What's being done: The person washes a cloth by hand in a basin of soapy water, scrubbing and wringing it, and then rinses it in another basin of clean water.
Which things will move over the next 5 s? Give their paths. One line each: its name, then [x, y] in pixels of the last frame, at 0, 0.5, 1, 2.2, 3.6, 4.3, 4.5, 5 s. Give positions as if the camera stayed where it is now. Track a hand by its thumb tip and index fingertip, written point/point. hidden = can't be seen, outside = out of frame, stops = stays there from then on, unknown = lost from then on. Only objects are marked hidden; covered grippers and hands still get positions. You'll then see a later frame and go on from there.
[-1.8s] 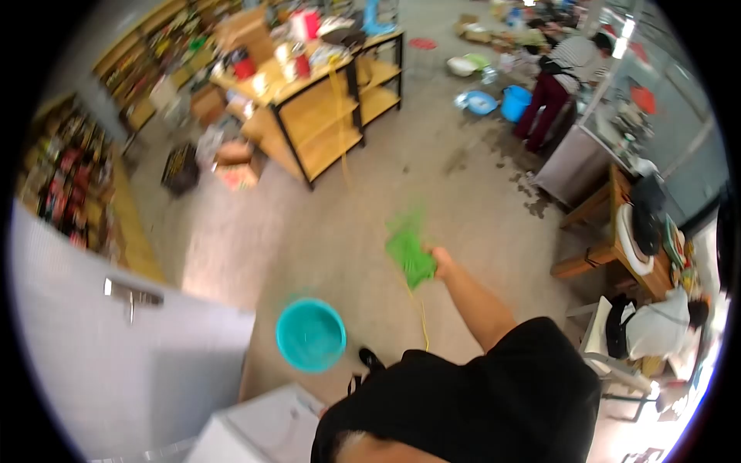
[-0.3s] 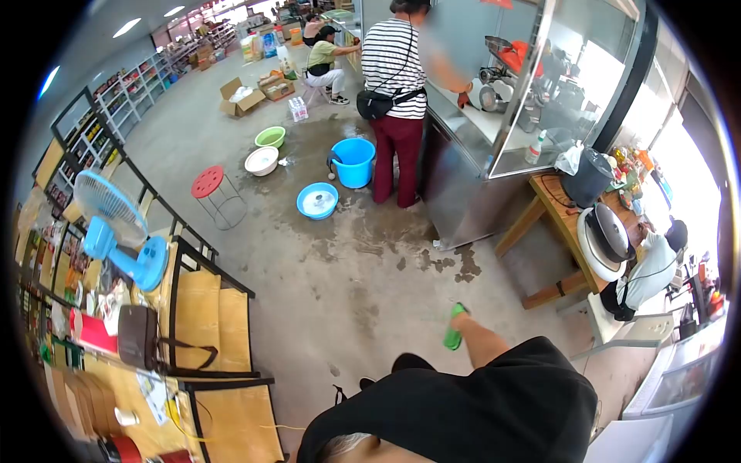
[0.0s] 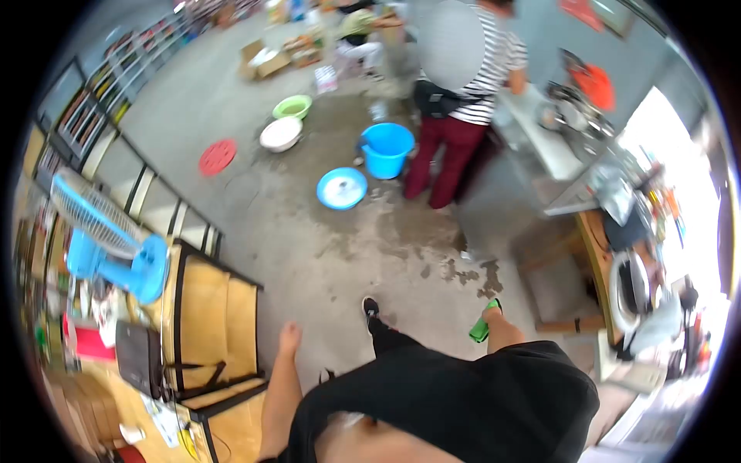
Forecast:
green and dark gray cloth: [483, 324] [315, 183] [352, 173] [292, 120] [276, 137] [281, 143] [279, 148] [277, 138]
left hand: [300, 331]/[298, 329] [266, 308]/[268, 311] [230, 165]/[230, 166] [256, 129]/[257, 131] [276, 137]/[279, 139] [276, 141]/[278, 142] [275, 147]/[276, 151] [275, 138]/[277, 138]
right hand: [478, 317]/[483, 313] [321, 182]/[323, 179] [354, 168]/[360, 170] [293, 118]/[296, 119] [276, 135]/[274, 131] [283, 139]/[283, 142] [283, 145]/[285, 145] [276, 133]/[276, 133]

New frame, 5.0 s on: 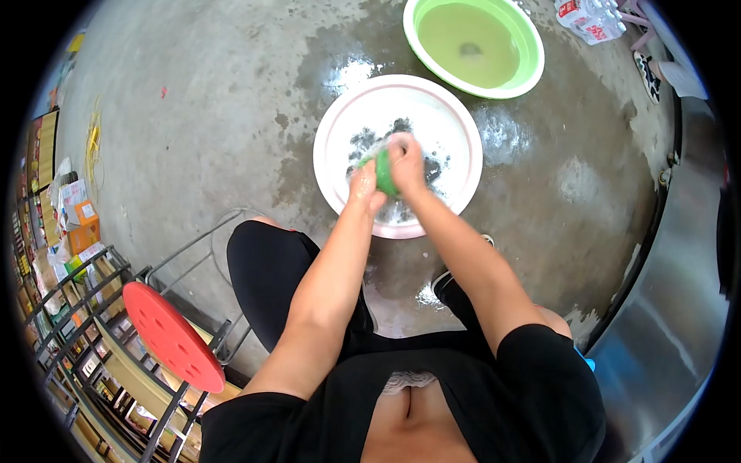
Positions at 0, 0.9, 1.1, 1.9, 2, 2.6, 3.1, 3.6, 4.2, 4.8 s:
green and dark gray cloth: [383, 171] [387, 169] [374, 162] [385, 172] [379, 176] [371, 162] [383, 167] [364, 170] [390, 177] [385, 157]
left hand: [377, 157]/[383, 153] [379, 138]/[388, 146] [367, 139]/[388, 144] [375, 160]/[377, 159] [372, 168]/[366, 164] [369, 147]/[380, 150] [364, 159]/[372, 160] [361, 152]/[376, 153] [379, 147]/[385, 149] [373, 141]/[388, 147]
right hand: [386, 154]/[386, 146] [391, 146]/[399, 135] [383, 164]/[389, 141] [400, 157]/[404, 159] [394, 174]/[400, 163] [356, 193]/[359, 178] [395, 164]/[403, 154] [356, 202]/[361, 193] [385, 151]/[390, 142] [379, 165]/[387, 144]

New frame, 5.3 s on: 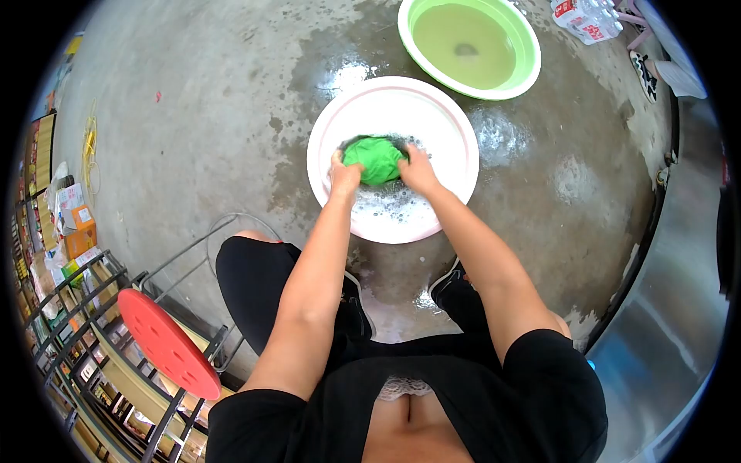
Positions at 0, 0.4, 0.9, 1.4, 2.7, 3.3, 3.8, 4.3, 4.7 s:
green and dark gray cloth: [374, 160] [362, 166] [381, 178] [363, 168] [359, 153] [368, 150] [374, 156] [381, 175] [372, 158]
left hand: [358, 160]/[346, 153] [350, 147]/[368, 148] [371, 155]/[373, 156] [357, 149]/[375, 157] [371, 159]/[377, 154] [366, 155]/[375, 153] [363, 141]/[388, 145] [375, 156]/[377, 158] [369, 169]/[365, 169]
right hand: [399, 162]/[402, 150] [370, 185]/[370, 171] [386, 162]/[392, 156] [361, 187]/[367, 172] [365, 172]/[371, 160] [368, 166]/[373, 150] [373, 158]/[379, 143] [378, 148]/[379, 153] [395, 178]/[391, 162]

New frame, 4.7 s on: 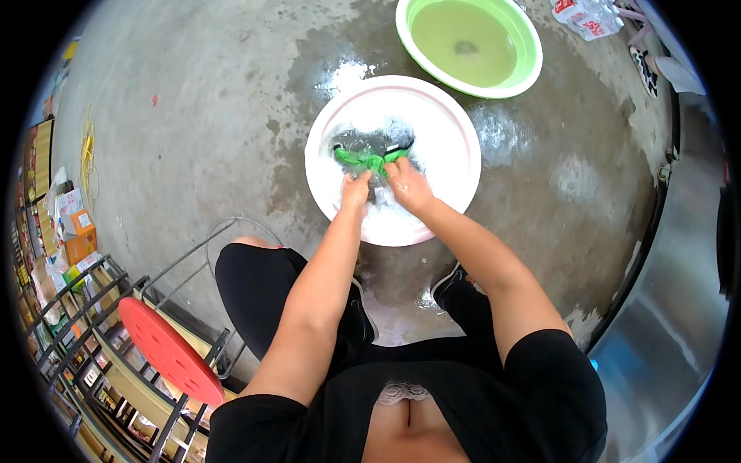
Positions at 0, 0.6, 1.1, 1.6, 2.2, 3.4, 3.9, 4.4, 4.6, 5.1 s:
green and dark gray cloth: [372, 160] [358, 180] [379, 163] [355, 180] [379, 147] [391, 161] [372, 160] [386, 168] stops
left hand: [368, 171]/[364, 171] [365, 149]/[374, 147] [364, 160]/[360, 156] [362, 148]/[374, 150] [363, 159]/[360, 140] [370, 144]/[380, 145] [354, 159]/[364, 160] [377, 156]/[387, 152] [375, 154]/[392, 152] [377, 151]/[379, 149]
right hand: [395, 179]/[391, 163] [344, 220]/[354, 210] [394, 164]/[396, 160] [351, 221]/[352, 206] [405, 163]/[402, 150] [415, 135]/[411, 127] [388, 161]/[398, 160] [388, 136]/[390, 141] [397, 129]/[393, 137] [385, 148]/[383, 142]

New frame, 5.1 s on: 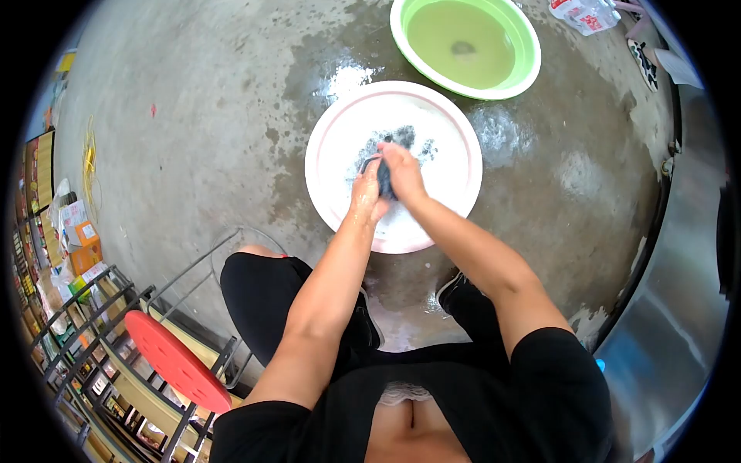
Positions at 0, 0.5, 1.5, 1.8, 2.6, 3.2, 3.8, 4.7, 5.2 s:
green and dark gray cloth: [383, 176] [369, 176] [385, 191] [386, 163] [348, 190] [382, 176] [365, 184] [388, 183] [376, 177]
left hand: [376, 158]/[378, 156] [367, 157]/[374, 158] [370, 161]/[380, 160] [386, 177]/[354, 154] [356, 153]/[372, 153] [364, 162]/[370, 163] [353, 165]/[368, 161] [376, 158]/[386, 159] [373, 170]/[376, 166]
right hand: [383, 155]/[382, 149] [362, 177]/[375, 163] [382, 157]/[385, 159] [408, 131]/[414, 133] [348, 231]/[341, 201] [391, 166]/[399, 154] [365, 190]/[365, 171] [384, 164]/[382, 155] [375, 184]/[377, 164]

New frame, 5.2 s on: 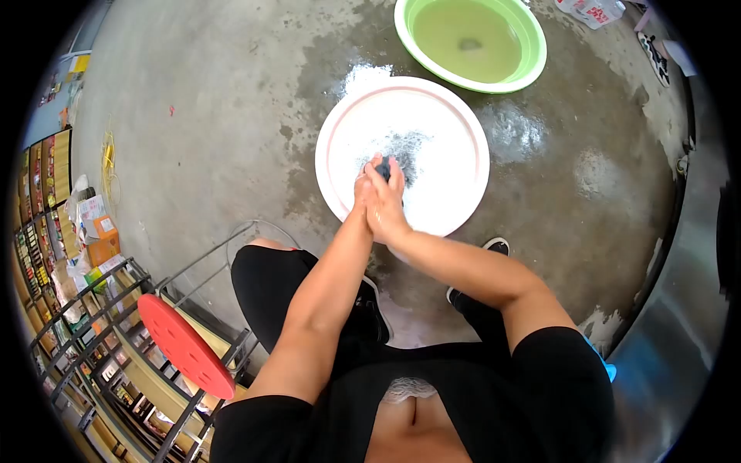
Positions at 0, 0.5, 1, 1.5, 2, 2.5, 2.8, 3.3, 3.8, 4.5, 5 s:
green and dark gray cloth: [383, 170] [388, 171] [396, 172] [380, 164] [363, 186] [386, 162] [376, 155] [361, 182] [381, 177] [381, 168] [365, 159]
left hand: [381, 163]/[384, 160] [377, 147]/[393, 154] [372, 155]/[384, 156] [362, 156]/[381, 159] [370, 150]/[385, 149] [371, 158]/[362, 159] [355, 142]/[371, 148] [361, 156]/[375, 154] [371, 168]/[350, 168] [373, 156]/[384, 152] [360, 150]/[372, 144]
right hand: [382, 177]/[384, 157] [378, 185]/[392, 158] [399, 146]/[393, 154] [387, 181]/[388, 156] [356, 218]/[354, 199] [406, 165]/[413, 150] [380, 167]/[382, 143] [353, 195]/[354, 187] [390, 171]/[396, 156] [382, 154]/[389, 146] [359, 194]/[368, 159]

